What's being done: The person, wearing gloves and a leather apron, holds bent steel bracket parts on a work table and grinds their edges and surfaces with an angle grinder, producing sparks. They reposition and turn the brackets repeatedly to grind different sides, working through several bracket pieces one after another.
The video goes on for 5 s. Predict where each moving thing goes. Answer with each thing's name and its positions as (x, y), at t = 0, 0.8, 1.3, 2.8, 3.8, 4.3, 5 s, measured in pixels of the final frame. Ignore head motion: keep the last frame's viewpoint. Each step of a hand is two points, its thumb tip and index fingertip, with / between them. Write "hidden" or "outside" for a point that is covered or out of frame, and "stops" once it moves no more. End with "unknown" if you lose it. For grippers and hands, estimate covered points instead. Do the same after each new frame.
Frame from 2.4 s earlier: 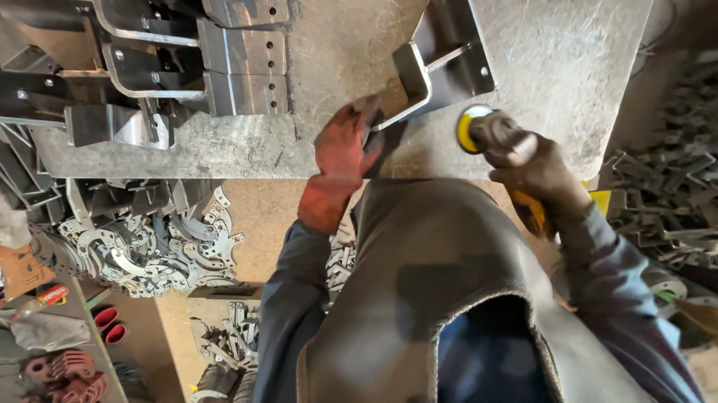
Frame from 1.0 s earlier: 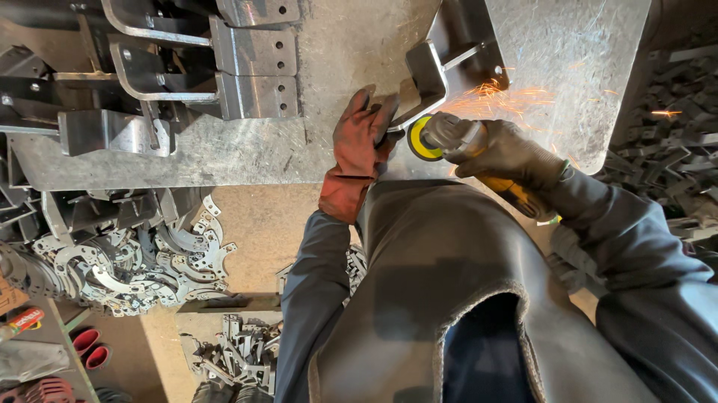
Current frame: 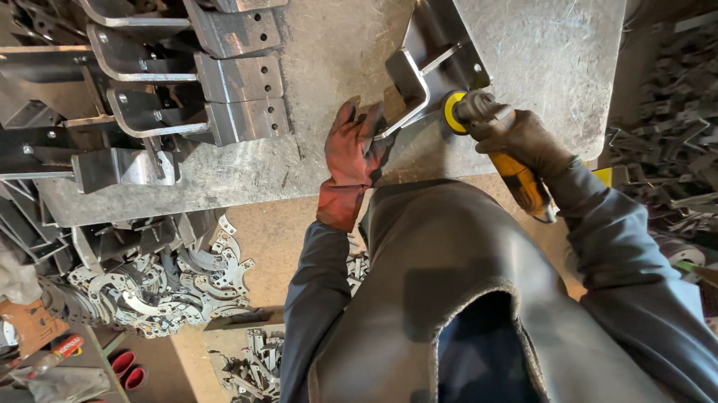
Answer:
bent steel bracket with gusset: (434, 67) (445, 39) (448, 31) (497, 3) (441, 59) (430, 80) (424, 86)
yellow angle grinder: (497, 137) (498, 121) (486, 132) (521, 81) (588, 124) (593, 125) (595, 131)
left hand: (388, 130)/(382, 102) (396, 115)/(387, 82) (396, 106)/(392, 78) (483, 82)/(477, 58) (390, 151)/(393, 120) (292, 76)/(297, 47) (410, 150)/(415, 122)
right hand: (480, 149)/(481, 123) (481, 135)/(483, 105) (470, 148)/(470, 121) (515, 98)/(540, 65) (558, 136)/(579, 113) (563, 137)/(578, 120) (563, 142)/(580, 124)

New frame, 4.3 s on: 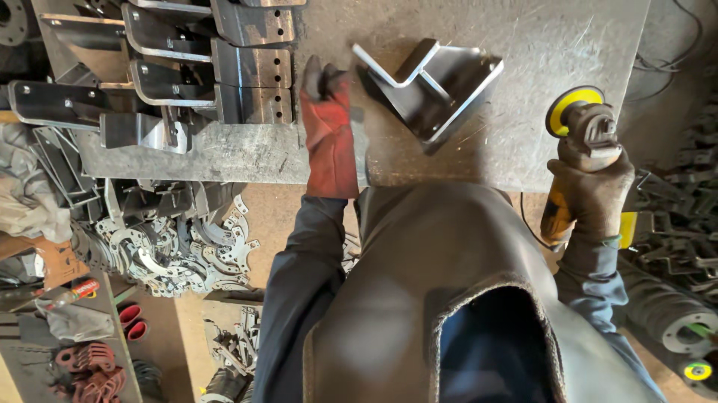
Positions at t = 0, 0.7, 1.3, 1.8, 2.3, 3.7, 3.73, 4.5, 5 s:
bent steel bracket with gusset: (432, 87) (429, 94) (428, 103) (429, 113) (454, 92) (515, 139) (513, 137) (630, 140) (531, 116)
yellow angle grinder: (583, 151) (587, 158) (601, 163) (597, 160) (608, 175) (605, 210) (605, 209) (513, 187) (490, 170)
left hand: (304, 66)/(314, 42) (409, 153)/(415, 126) (408, 148)/(386, 127) (379, 93)/(371, 79) (416, 104)/(379, 101) (488, 141)/(462, 98) (483, 134)/(463, 103) (566, 170)/(574, 101) (501, 77)/(514, 64)
right hand: (553, 159)/(570, 144) (555, 165)/(574, 149) (572, 172)/(593, 157) (569, 174)/(591, 153) (578, 182)/(596, 167) (577, 217)/(590, 207) (576, 216)/(590, 205) (497, 206)/(513, 170) (480, 191)/(487, 152)

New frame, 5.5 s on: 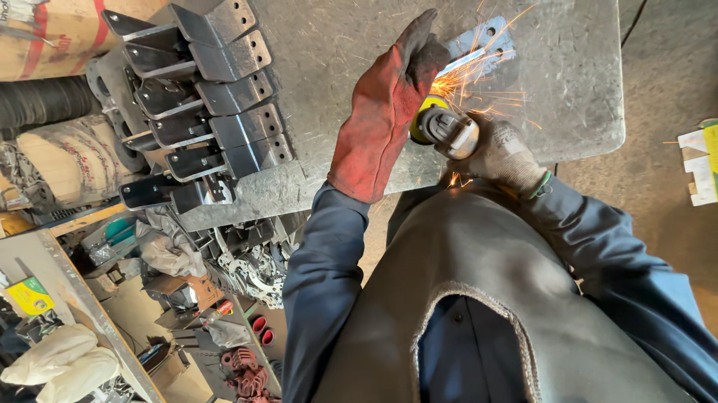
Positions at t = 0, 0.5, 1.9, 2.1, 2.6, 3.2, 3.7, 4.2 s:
bent steel bracket with gusset: (462, 58) (462, 62) (458, 62) (442, 69) (446, 75) (437, 82) (437, 88) (436, 88)
yellow angle grinder: (460, 137) (470, 141) (496, 145) (519, 140) (563, 125) (528, 114) (580, 101) (548, 105)
left hand: (389, 44)/(429, 21) (387, 48)/(427, 21) (382, 38)/(426, 4) (387, 125)/(371, 25) (423, 120)/(391, 74) (397, 104)/(381, 75) (397, 116)/(377, 83) (395, 116)/(377, 84)
right hand: (449, 165)/(457, 124) (454, 167)/(461, 136) (472, 165)/(481, 132) (497, 162)/(509, 124) (535, 148)/(551, 111) (512, 147)/(516, 101) (552, 126)/(564, 94) (526, 132)/(541, 92)

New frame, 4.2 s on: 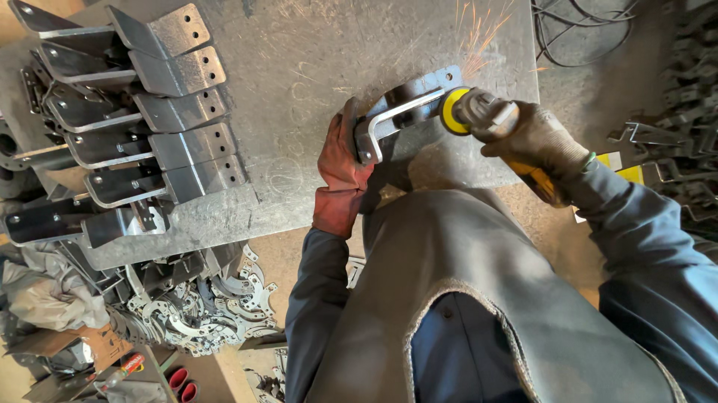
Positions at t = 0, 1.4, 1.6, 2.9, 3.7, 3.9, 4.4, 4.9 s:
yellow angle grinder: (498, 128) (522, 132) (510, 150) (487, 146) (489, 142) stops
left hand: (370, 132)/(351, 101) (372, 147)/(345, 109) (370, 148)/(345, 110) (372, 150)/(342, 107) (375, 158)/(344, 104) (377, 155)/(345, 104) (378, 155)/(345, 102) (380, 144)/(346, 101)
right hand: (483, 150)/(491, 118) (504, 152)/(513, 125) (492, 173)/(493, 144) (474, 172)/(464, 143) (476, 167)/(464, 130) stops

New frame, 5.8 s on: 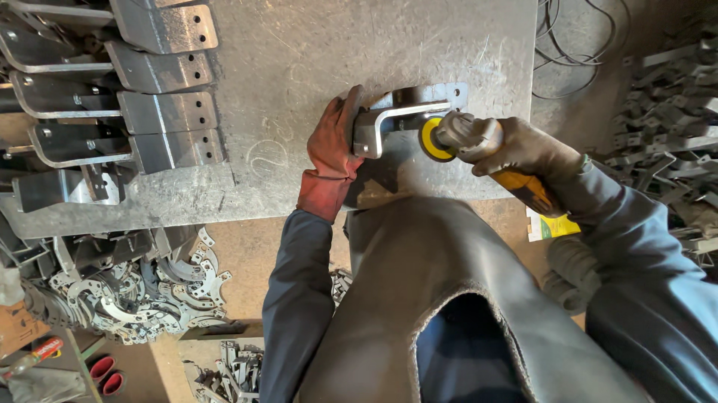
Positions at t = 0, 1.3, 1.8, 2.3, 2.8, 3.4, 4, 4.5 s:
yellow angle grinder: (488, 148) (514, 132) (494, 125) (499, 123) (507, 142) (517, 144) (516, 132) (514, 115)
left hand: (380, 146)/(353, 85) (383, 136)/(356, 83) (385, 141)/(357, 85) (380, 127)/(362, 86) (376, 122)/(359, 85) (373, 119)/(361, 87) (380, 132)/(358, 85) (384, 135)/(358, 84)
right hand: (476, 173)/(465, 143) (492, 148)/(497, 125) (475, 146)/(505, 107) (476, 145)/(502, 111) (484, 159)/(494, 132) (496, 161)/(507, 136) (496, 137)/(495, 125) (495, 129)/(501, 111)

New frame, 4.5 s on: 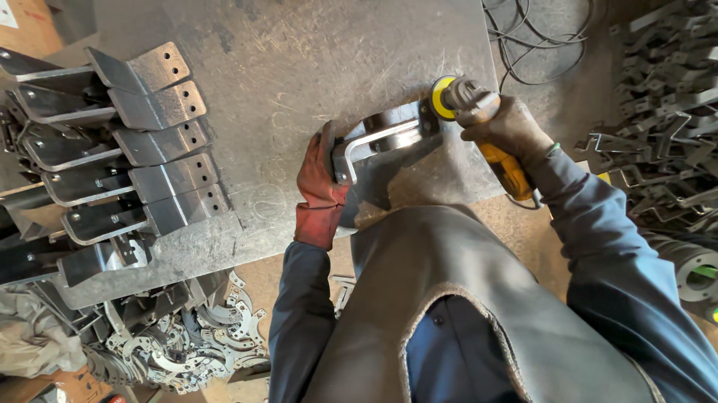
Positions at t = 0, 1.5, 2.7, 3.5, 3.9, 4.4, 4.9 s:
yellow angle grinder: (480, 119) (466, 117) (471, 139) (462, 113) (450, 111) (474, 118) (448, 122)
left hand: (356, 164)/(326, 122) (349, 149)/(330, 122) (351, 151)/(334, 122) (352, 154)/(333, 122) (355, 158)/(337, 124) (350, 157)/(332, 125) (356, 161)/(336, 126)
right hand: (465, 136)/(467, 117) (450, 136)/(462, 107) (455, 157)/(465, 128) (444, 134)/(452, 103) (436, 133)/(443, 96) (454, 140)/(462, 110) (440, 148)/(447, 100)

